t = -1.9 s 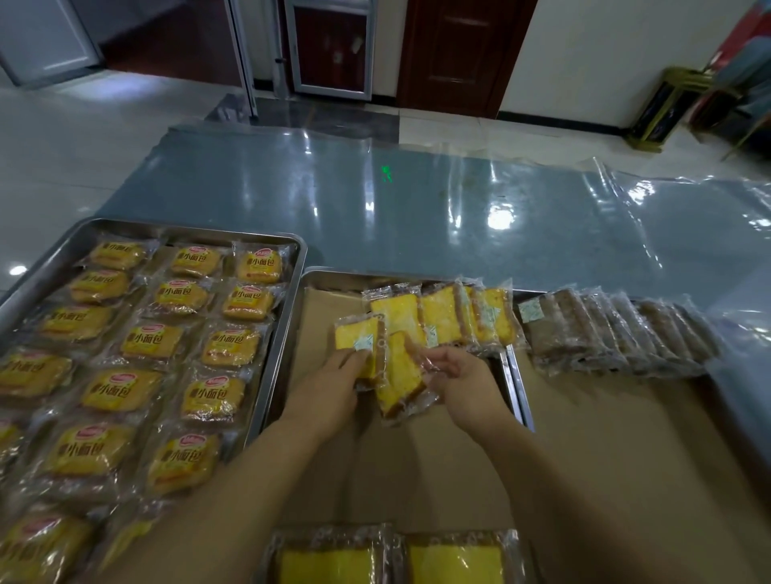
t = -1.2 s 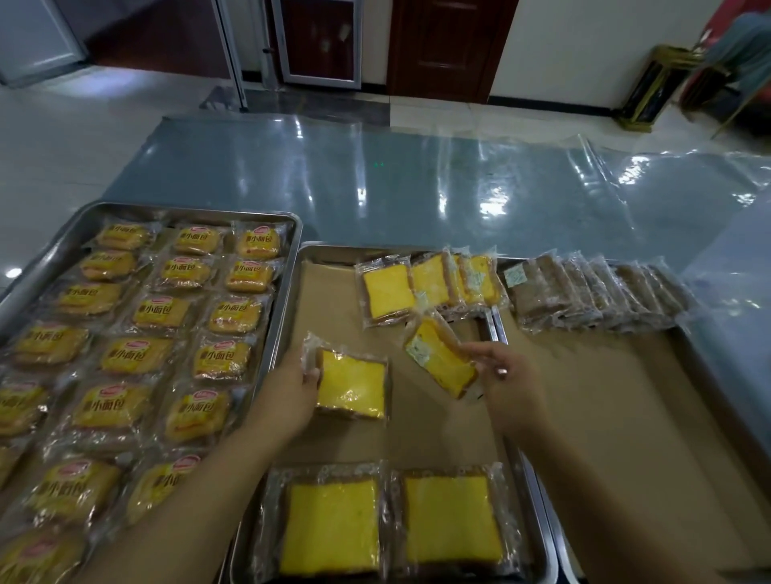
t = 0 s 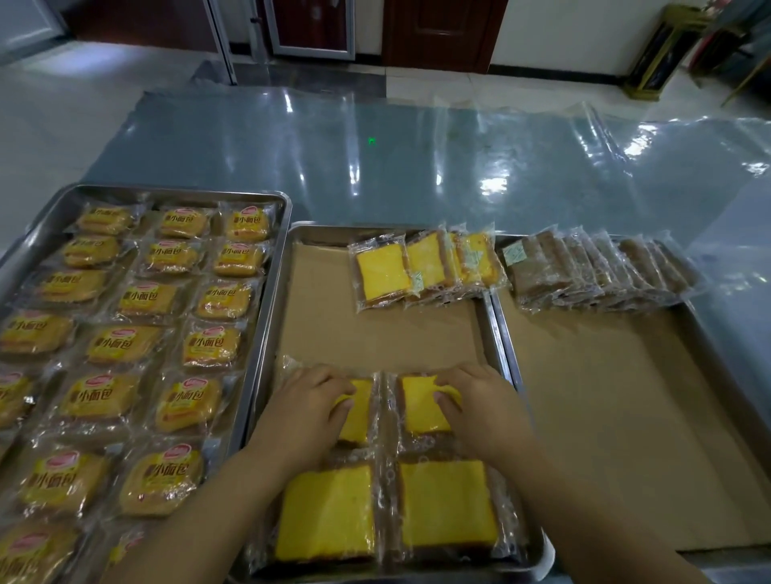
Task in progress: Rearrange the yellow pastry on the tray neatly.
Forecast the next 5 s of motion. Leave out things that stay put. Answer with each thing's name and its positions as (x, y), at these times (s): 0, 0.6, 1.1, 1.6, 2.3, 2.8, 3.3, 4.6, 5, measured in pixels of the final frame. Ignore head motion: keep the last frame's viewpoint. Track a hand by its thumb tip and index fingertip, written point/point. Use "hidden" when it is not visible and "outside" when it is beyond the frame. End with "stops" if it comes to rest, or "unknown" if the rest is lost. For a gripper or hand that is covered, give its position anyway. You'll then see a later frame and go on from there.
wrapped yellow pastry: (383, 272) (382, 273) (371, 295) (340, 322) (336, 342) stops
wrapped yellow pastry: (425, 263) (425, 263) (422, 271) (374, 248) (331, 256) stops
wrapped yellow pastry: (453, 259) (453, 259) (453, 259) (453, 259) (453, 259) (432, 265) (423, 280) (419, 336) (419, 336)
wrapped yellow pastry: (478, 259) (478, 259) (478, 259) (478, 259) (478, 259) (474, 259) (464, 265) (429, 279) (427, 265)
left hand: (352, 398)/(357, 386) (385, 282)/(354, 285) (358, 307)/(352, 282) (325, 317)/(331, 284) (327, 332)/(329, 318) (416, 276)/(418, 255) (435, 267)/(426, 228) (372, 291)/(370, 287) (356, 285)/(351, 264)
right hand: (436, 390)/(433, 377) (434, 271)/(454, 265) (437, 281)/(444, 266) (414, 258)/(391, 245) (376, 294)/(351, 269) (482, 271)/(494, 248) (478, 270)/(477, 253) (447, 297)/(439, 277) (411, 291)/(412, 267)

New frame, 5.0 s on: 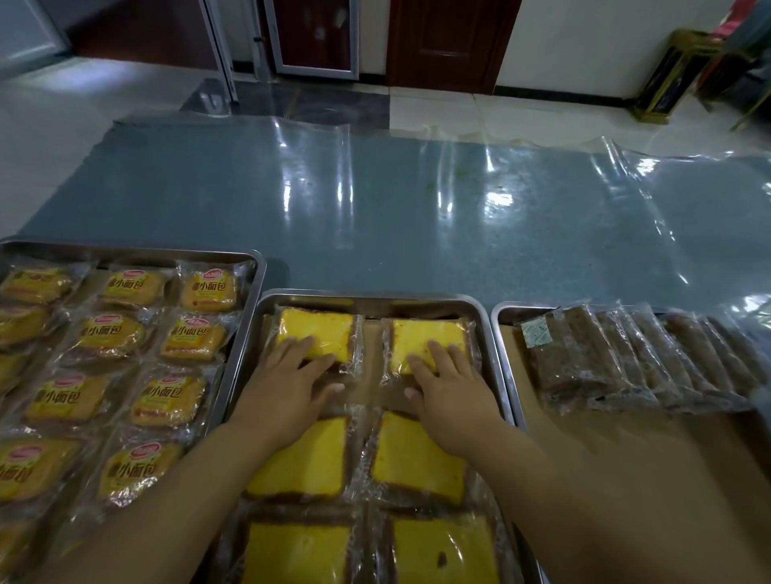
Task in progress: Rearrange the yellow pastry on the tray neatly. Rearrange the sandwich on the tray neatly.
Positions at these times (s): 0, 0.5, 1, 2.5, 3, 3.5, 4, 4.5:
wrapped yellow pastry: (301, 458) (301, 458) (305, 450) (308, 433) stops
wrapped yellow pastry: (419, 456) (419, 456) (420, 449) (429, 430) stops
left hand: (339, 380)/(335, 345) (327, 409)/(326, 379) (318, 477)/(319, 434) outside/(318, 534) outside outside outside (625, 497)/(607, 473)
right hand: (408, 386)/(410, 349) (414, 412)/(418, 377) (416, 467)/(409, 433) outside/(423, 526) outside outside outside (712, 461)/(699, 427)

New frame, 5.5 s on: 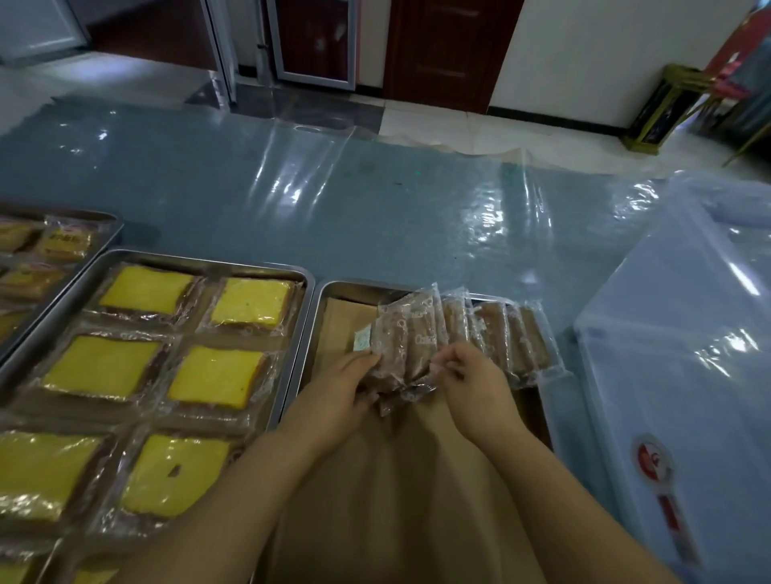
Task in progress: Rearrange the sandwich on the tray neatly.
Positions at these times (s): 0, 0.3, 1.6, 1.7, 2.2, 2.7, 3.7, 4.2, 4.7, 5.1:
wrapped brown sandwich: (383, 349) (361, 407) outside outside outside stops
wrapped brown sandwich: (418, 340) (439, 388) outside outside outside stops
wrapped brown sandwich: (436, 325) (436, 325) (436, 325) (436, 325) (436, 325) (412, 327) (375, 434) (353, 463) (361, 499) (360, 507)
wrapped brown sandwich: (455, 321) (455, 321) (455, 321) (455, 321) (455, 321) (449, 329) (466, 400) (481, 471) (482, 508) (488, 521)
left hand: (376, 387)/(379, 343) (327, 401)/(342, 381) outside/(379, 568) outside (404, 538)/(391, 501) (420, 373)/(416, 320) (373, 475)/(372, 465) (369, 507)/(372, 474) (380, 540)/(383, 510) (410, 429)/(405, 412)
right hand: (433, 364)/(432, 368) (481, 402)/(475, 402) outside/(483, 575) outside (473, 518)/(474, 474) (460, 358)/(468, 351) (536, 441)/(518, 435) (506, 521)/(486, 480) (505, 561)/(472, 528) (502, 407)/(498, 390)

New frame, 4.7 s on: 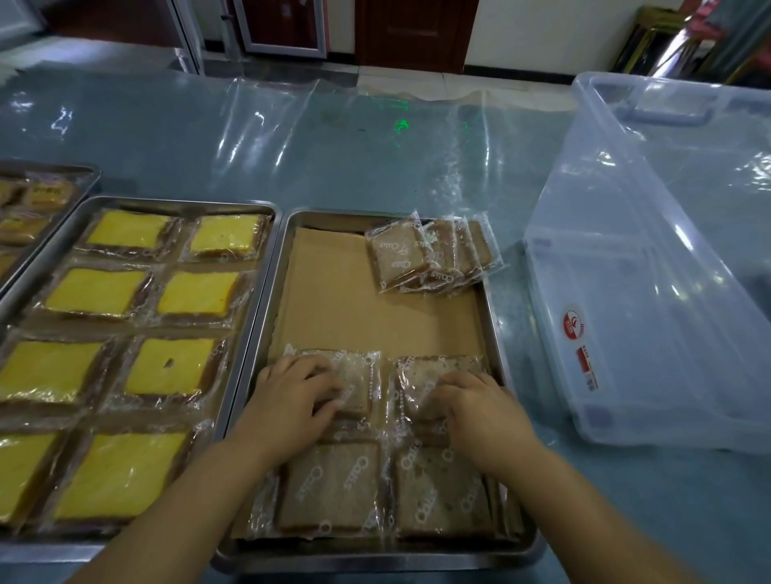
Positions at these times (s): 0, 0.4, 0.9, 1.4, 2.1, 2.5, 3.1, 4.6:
wrapped brown sandwich: (399, 252) (399, 252) (399, 240) (367, 292) (334, 312) stops
wrapped brown sandwich: (440, 249) (440, 249) (438, 251) (415, 272) (357, 261) (334, 250) stops
wrapped brown sandwich: (463, 247) (463, 247) (463, 247) (463, 247) (463, 247) (463, 247) (433, 263) (427, 327)
wrapped brown sandwich: (481, 242) (481, 242) (481, 242) (481, 242) (481, 242) (481, 242) (472, 244) (422, 257)
left hand: (343, 396)/(346, 379) (365, 313)/(362, 304) (412, 260)/(392, 241) (373, 290)/(365, 269) (320, 315)/(316, 301) (341, 283)/(336, 260) (405, 265)/(410, 232) (359, 270)/(354, 250)
right hand: (446, 405)/(422, 388) (442, 289)/(440, 278) (437, 266)/(446, 257) (459, 275)/(437, 250) (384, 288)/(368, 269) (372, 270)/(357, 248) (485, 258)/(495, 239) (429, 254)/(422, 243)

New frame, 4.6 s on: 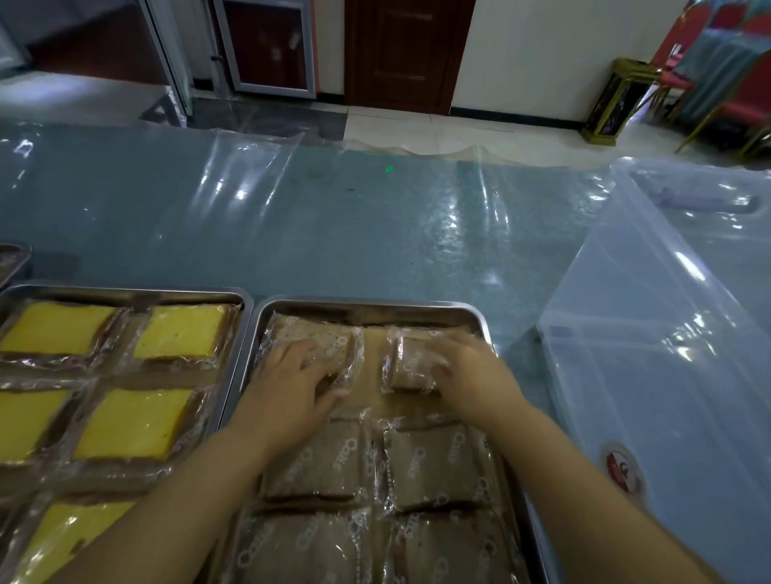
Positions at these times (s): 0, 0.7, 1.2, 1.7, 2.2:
wrapped brown sandwich: (453, 550) (453, 550) (453, 550) (453, 550) (441, 531)
wrapped brown sandwich: (316, 460) (316, 460) (318, 444) (309, 440) (309, 440)
wrapped brown sandwich: (435, 464) (435, 464) (429, 443) (436, 438) (436, 438)
left hand: (346, 387)/(341, 355) (331, 404)/(327, 374) (329, 456)/(321, 413) (328, 523)/(326, 478) outside/(324, 516)
right hand: (433, 362)/(423, 344) (424, 416)/(418, 387) (425, 449)/(418, 411) (441, 522)/(431, 486) outside/(430, 527)

